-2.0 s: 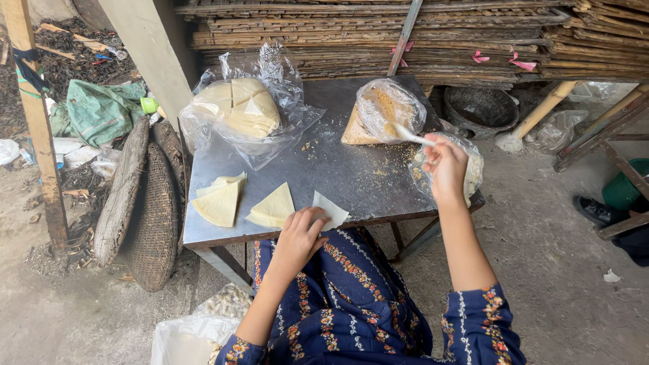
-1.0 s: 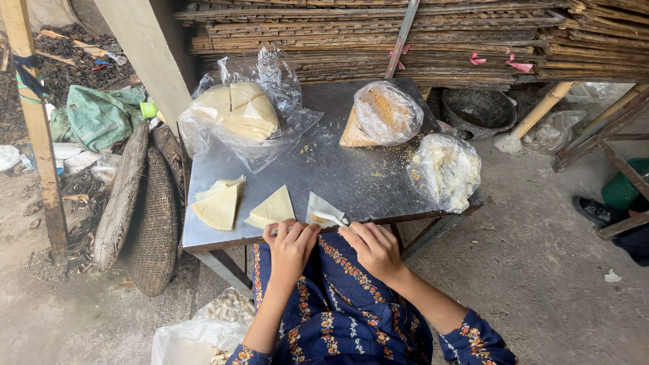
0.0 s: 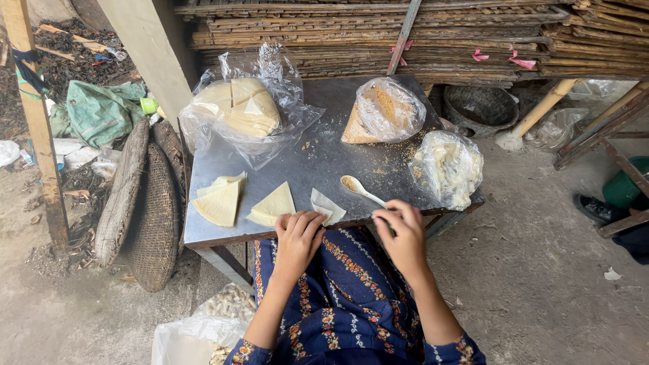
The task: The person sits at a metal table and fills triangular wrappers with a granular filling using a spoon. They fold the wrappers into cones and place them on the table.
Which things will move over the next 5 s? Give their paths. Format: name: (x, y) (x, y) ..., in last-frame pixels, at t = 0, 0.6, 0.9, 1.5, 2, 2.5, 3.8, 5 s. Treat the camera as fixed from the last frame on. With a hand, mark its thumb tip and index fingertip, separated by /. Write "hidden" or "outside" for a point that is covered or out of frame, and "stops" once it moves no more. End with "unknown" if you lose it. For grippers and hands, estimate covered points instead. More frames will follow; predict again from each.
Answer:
thin triangular wrapper: (327, 208) (327, 209) (324, 209) (320, 205) (320, 203) (320, 204) (317, 200) (303, 200)
left hand: (323, 231)/(322, 217) (324, 228)/(324, 216) (324, 229)/(322, 218) (317, 216)/(317, 212) (316, 209)/(315, 205) (317, 209)/(316, 207) (313, 207)/(311, 191) (301, 206)/(299, 194)
right hand: (378, 221)/(377, 214) (399, 221)/(404, 207) (338, 221)/(338, 210) (327, 217)/(326, 211) (324, 215)/(325, 210) (323, 209)/(323, 203) (322, 201)/(316, 193) (349, 235)/(349, 222)

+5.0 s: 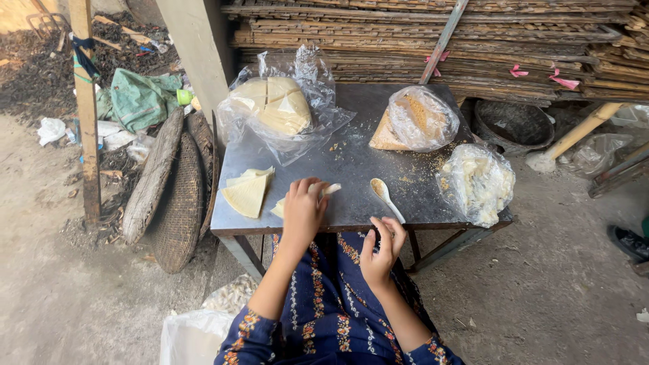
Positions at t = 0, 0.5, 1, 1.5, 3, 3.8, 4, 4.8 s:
white plastic spoon: (385, 198) (385, 198) (385, 198) (385, 198) (385, 198) (385, 198) (395, 184) (409, 184)
white plastic bag of rolled snacks: (195, 339) (195, 339) (191, 324) (198, 331) (218, 324) (195, 326) stops
left hand: (326, 196)/(326, 184) (210, 329)/(197, 334) (191, 352)/(183, 346) outside (207, 347)/(206, 339) (255, 253)/(256, 240) (299, 214)/(299, 195) (296, 183)/(295, 180)
right hand: (371, 231)/(372, 217) (357, 238)/(352, 227) (355, 234)/(348, 224) (351, 235)/(343, 226) (347, 237)/(342, 232) (360, 233)/(354, 227) (397, 210)/(403, 197) (400, 205)/(404, 188)

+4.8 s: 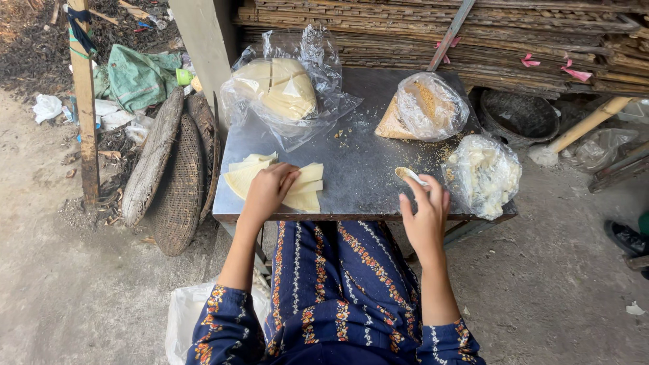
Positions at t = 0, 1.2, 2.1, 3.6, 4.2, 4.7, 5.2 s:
white plastic spoon: (411, 176) (431, 182) stops
thin triangular wrapper: (307, 178) (338, 167) (324, 186) (355, 149) stops
thin triangular wrapper: hidden hidden hidden hidden hidden (327, 177) (360, 126)
left hand: (298, 174)/(297, 171) (331, 174)/(333, 166) (315, 190)/(313, 182) (311, 193)/(312, 189) (312, 191)/(311, 189) (311, 190)/(310, 187) (321, 204)/(318, 190)
right hand: (401, 197)/(405, 180) (342, 174)/(345, 167) (334, 183)/(332, 181) (360, 159)/(361, 158) (362, 169)/(362, 166) (327, 203)/(328, 190) (369, 127)/(371, 128)

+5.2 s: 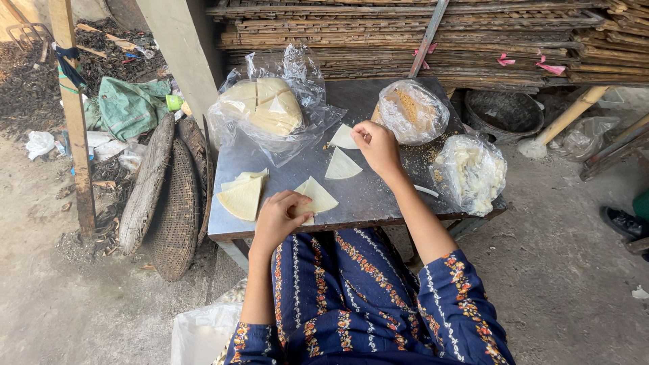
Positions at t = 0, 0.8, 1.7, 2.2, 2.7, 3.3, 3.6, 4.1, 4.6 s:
thin triangular wrapper: (344, 137) (346, 175) (350, 171) stops
thin triangular wrapper: hidden hidden (342, 137) (351, 186) (358, 182) stops
thin triangular wrapper: hidden hidden hidden hidden (332, 198) (350, 194) (354, 202) stops
left hand: (312, 215)/(308, 202) (308, 212)/(306, 202) (307, 211)/(305, 202) (303, 207)/(303, 203) (321, 194)/(318, 189) (334, 195)/(330, 188) (336, 192)/(334, 188) (345, 185)/(337, 181) (346, 179)/(340, 172)
right hand: (353, 137)/(354, 138) (354, 190)/(348, 182) (349, 147)/(351, 144) (361, 198)/(359, 192) (340, 200)/(339, 182) (359, 204)/(360, 200) (362, 216)/(363, 212) (363, 219)/(362, 210) (358, 221)/(359, 213)

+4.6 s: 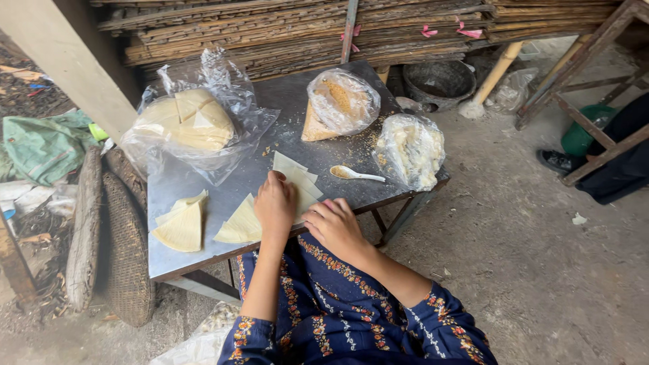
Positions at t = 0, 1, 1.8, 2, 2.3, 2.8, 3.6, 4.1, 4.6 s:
left hand: (288, 183)/(280, 178) (262, 227)/(258, 221) (277, 236)/(274, 229) (278, 237)/(275, 229) (280, 237)/(276, 230) (285, 239)/(282, 231) (280, 197)/(275, 195) (280, 203)/(279, 194) (285, 198)/(281, 199)
right hand: (306, 225)/(305, 217) (434, 178)/(412, 153) (426, 168)/(402, 150) (421, 168)/(397, 156) (429, 168)/(410, 161) (423, 162)/(405, 151) (330, 193)/(305, 188) (314, 187)/(302, 171) (312, 177)/(305, 163)

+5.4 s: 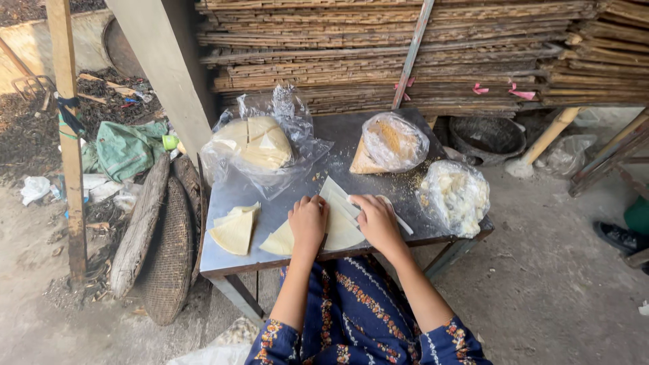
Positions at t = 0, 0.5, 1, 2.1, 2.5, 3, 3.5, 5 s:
left hand: (325, 205)/(321, 201) (325, 203)/(321, 203) (323, 200)/(322, 199) (341, 230)/(319, 205) stops
right hand: (363, 212)/(352, 196) (352, 229)/(350, 210) (355, 231)/(349, 215) (367, 225)/(333, 212) (371, 225)/(339, 223) (373, 205)/(333, 197) (356, 196)/(323, 186) (355, 202)/(334, 185)

